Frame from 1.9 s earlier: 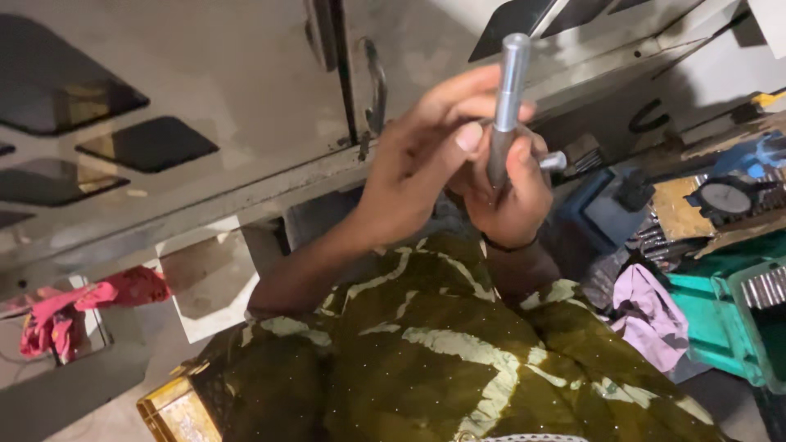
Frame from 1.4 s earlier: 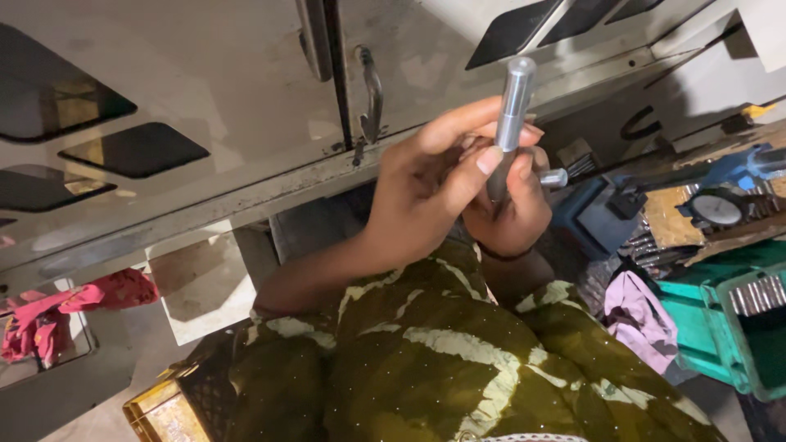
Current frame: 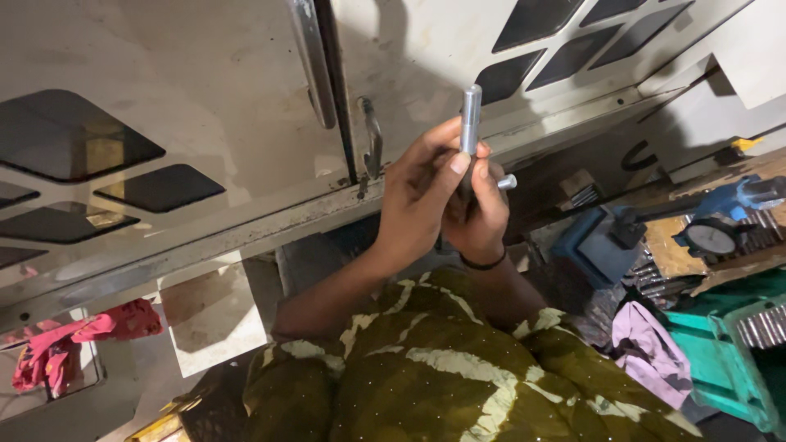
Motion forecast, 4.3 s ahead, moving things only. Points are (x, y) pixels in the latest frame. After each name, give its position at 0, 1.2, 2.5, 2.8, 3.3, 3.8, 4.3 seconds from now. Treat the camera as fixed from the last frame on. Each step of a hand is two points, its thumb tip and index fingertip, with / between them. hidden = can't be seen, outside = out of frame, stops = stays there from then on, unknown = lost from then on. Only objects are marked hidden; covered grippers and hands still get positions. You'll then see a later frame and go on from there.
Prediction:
steel rod with machined ends: (468, 157) (473, 158) (475, 162) (473, 160) (475, 166) (489, 154) (495, 154)
steel rod with machined ends: (489, 189) (502, 197) (516, 198) (512, 203) (518, 199) (519, 185) (518, 186)
left hand: (460, 160)/(467, 122) (457, 165)/(453, 142) (456, 171)/(448, 163) (461, 173)/(452, 156) (456, 169)/(453, 156) (447, 159)/(436, 150) (408, 175)/(403, 165)
right hand: (486, 165)/(455, 171) (466, 168)/(463, 156) (454, 171)/(487, 154) (462, 165)/(490, 151) (458, 169)/(491, 156) (500, 164)/(483, 155) (510, 159)/(487, 158)

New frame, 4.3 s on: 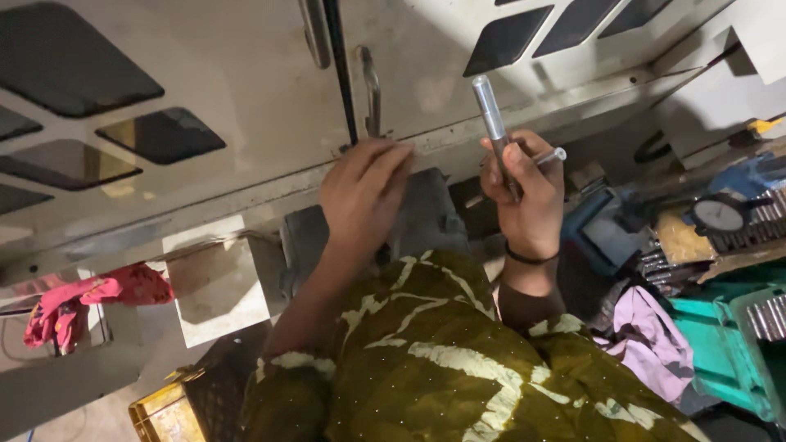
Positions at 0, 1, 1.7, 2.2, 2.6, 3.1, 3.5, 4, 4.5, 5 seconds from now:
steel rod with machined ends: (499, 141) (516, 180) (520, 250) (525, 242) (534, 243) (524, 249) stops
steel rod with machined ends: (522, 176) (547, 215) (616, 248) (626, 233) (615, 242) (646, 235) (649, 224) stops
left hand: (407, 162)/(401, 151) (513, 195)/(534, 178) (523, 244)/(524, 237) (525, 238)/(527, 238) (533, 241)/(535, 240) (530, 248)/(533, 248) stops
right hand: (515, 147)/(491, 146) (535, 210)/(533, 196) (645, 250)/(640, 249) (648, 256)/(641, 257) (598, 247)/(605, 237) (632, 229)/(640, 227) (637, 224)/(646, 219) stops

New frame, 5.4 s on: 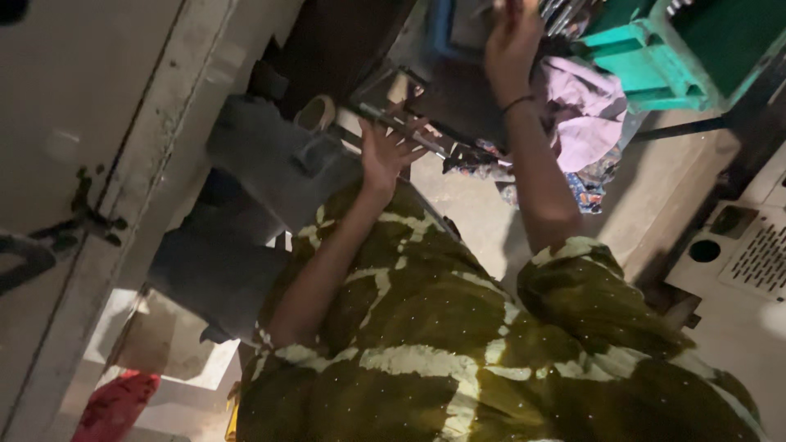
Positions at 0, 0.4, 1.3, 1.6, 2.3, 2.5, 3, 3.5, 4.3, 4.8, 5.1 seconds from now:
steel rod with machined ends: (399, 128) (394, 116) (502, 34) (517, 7) (504, 2) (504, 1) (504, 1) outside outside (462, 59) (454, 59)
steel rod with machined ends: (504, 5) (421, 133) (391, 143) (387, 135) (389, 137) (388, 137) (391, 137) (390, 136) (397, 132) (371, 117) (349, 127)
left hand: (360, 120)/(402, 103) (348, 115)/(400, 92) (387, 117)/(399, 98) (373, 112)/(400, 103) (370, 114)/(404, 108) (369, 115)/(404, 107) (372, 115)/(407, 108) (366, 115)/(405, 109) (358, 113)/(399, 99) (354, 107)/(376, 83) (313, 107)/(360, 81)
right hand: (503, 3)/outside (431, 141)/(427, 126) (495, 39)/(497, 29) (502, 15)/(508, 13) (501, 7)/(510, 1) (500, 4)/(506, 1) outside outside outside (458, 74)/(444, 51) (448, 70)/(448, 68)

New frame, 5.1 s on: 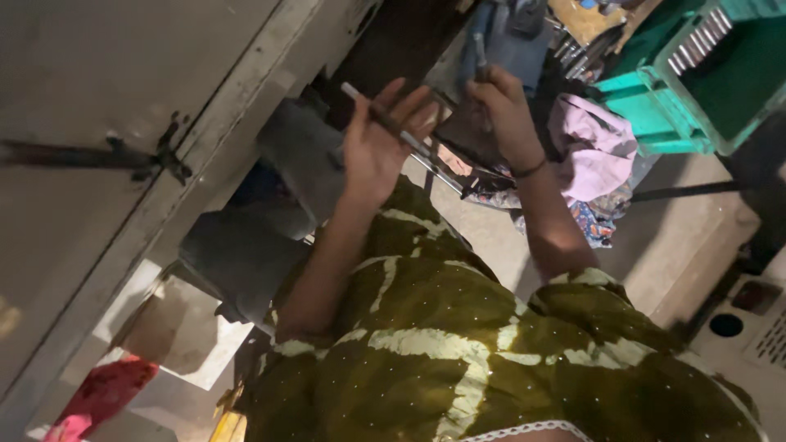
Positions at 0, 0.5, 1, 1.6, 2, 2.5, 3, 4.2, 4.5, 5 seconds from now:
steel rod with machined ends: (483, 76) (532, 38) (533, 49) (535, 51) (536, 50) (535, 51) (535, 48) (461, 110) (436, 119) (431, 104)
steel rod with machined ends: (387, 122) (414, 136) (413, 134) (413, 136) (413, 135) (412, 137) (411, 136) (376, 135) (346, 131) (333, 134)
black metal snap gauge: hidden hidden hidden hidden hidden hidden hidden (409, 97) (387, 109) (350, 133)
left hand: (358, 99)/(401, 83) (376, 107)/(412, 92) (376, 106)/(409, 92) (377, 107)/(409, 93) (376, 108)/(409, 93) (375, 107)/(407, 94) (373, 108)/(405, 95) (405, 125)/(391, 107) (360, 113)/(360, 101) (329, 110)/(354, 113)
right hand: (476, 85)/(477, 84) (532, 46)/(538, 15) (516, 53)/(539, 26) (518, 56)/(539, 27) (519, 56)/(541, 27) (518, 54)/(539, 27) (519, 53)/(544, 25) (433, 112)/(416, 112) (426, 125)/(422, 115) (453, 99)/(441, 94)

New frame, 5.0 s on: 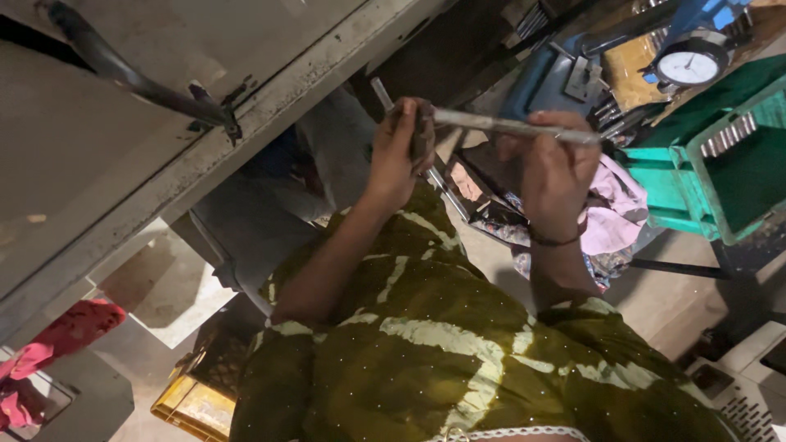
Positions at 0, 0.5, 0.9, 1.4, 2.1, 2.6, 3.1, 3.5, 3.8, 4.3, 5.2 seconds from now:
steel rod with machined ends: (516, 126) (464, 150) (466, 168) (458, 177) (454, 181) (455, 189) (454, 184) (449, 179) (448, 186) (446, 185) (428, 176)
steel rod with machined ends: (403, 129) (398, 135) (402, 132) (403, 135) (408, 138) (413, 144) (408, 142) (406, 136) (404, 141) (407, 136) (385, 132)
black metal snap gauge: (419, 133) (423, 144) (433, 152) (436, 161) (439, 168) (441, 175) (437, 171) (431, 167) (428, 172) (428, 170) (409, 163)
left hand: (408, 106)/(427, 116) (412, 110)/(430, 125) (425, 117)/(438, 137) (431, 124)/(438, 146) (436, 132)/(443, 150) (440, 139)/(446, 154) (436, 135)/(442, 151) (433, 135)/(437, 149) (430, 140)/(435, 151) (431, 138)/(434, 151) (411, 126)/(416, 146)
right hand: (537, 128)/(528, 120) (488, 161)/(479, 148) (458, 171)/(456, 168) (457, 174)/(453, 188) (445, 199)/(443, 191) (442, 203)/(442, 195) (439, 194)/(448, 194) (434, 187)/(443, 192) (429, 194)/(447, 198) (428, 191)/(445, 199) (431, 179)/(436, 195)

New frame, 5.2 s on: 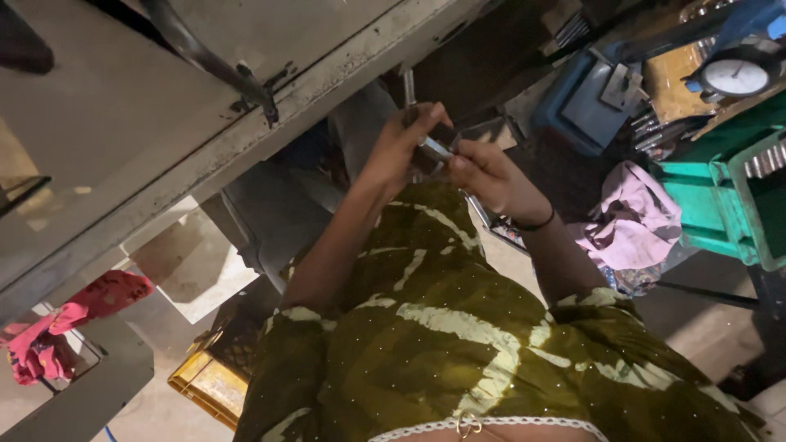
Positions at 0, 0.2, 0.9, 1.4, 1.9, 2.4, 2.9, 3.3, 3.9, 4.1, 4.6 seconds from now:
steel rod with machined ends: (452, 160) (452, 160) (454, 173) (502, 114) (576, 65) (524, 128) (512, 137) (477, 151) (472, 150) (471, 160) (458, 172)
steel rod with machined ends: (411, 114) (408, 114) (420, 118) (408, 121) (488, 101) (454, 142) (457, 141) (456, 158) (447, 162) (447, 170) (442, 178)
black metal snap gauge: (434, 146) (433, 146) (442, 157) (439, 150) (434, 170) (419, 128) (417, 134) (436, 141) (433, 148) (441, 157) (434, 165)
left hand: (437, 107)/(442, 129) (435, 107)/(439, 125) (452, 119)/(454, 137) (437, 123)/(440, 127) (449, 143)/(453, 143) (407, 92)/(427, 107) (406, 97)/(423, 111) (429, 111)/(439, 130) (437, 114)/(442, 136) (439, 120)/(441, 142) (435, 133)/(436, 152)
right hand: (455, 162)/(459, 179) (454, 166)/(457, 181) (439, 189)/(444, 192) (473, 124)/(475, 133) (535, 66)/(525, 69) (502, 131)/(493, 128) (496, 143)/(475, 138) (465, 161)/(464, 177) (455, 168)/(453, 184) (457, 172)/(448, 183) (432, 186)/(440, 189)

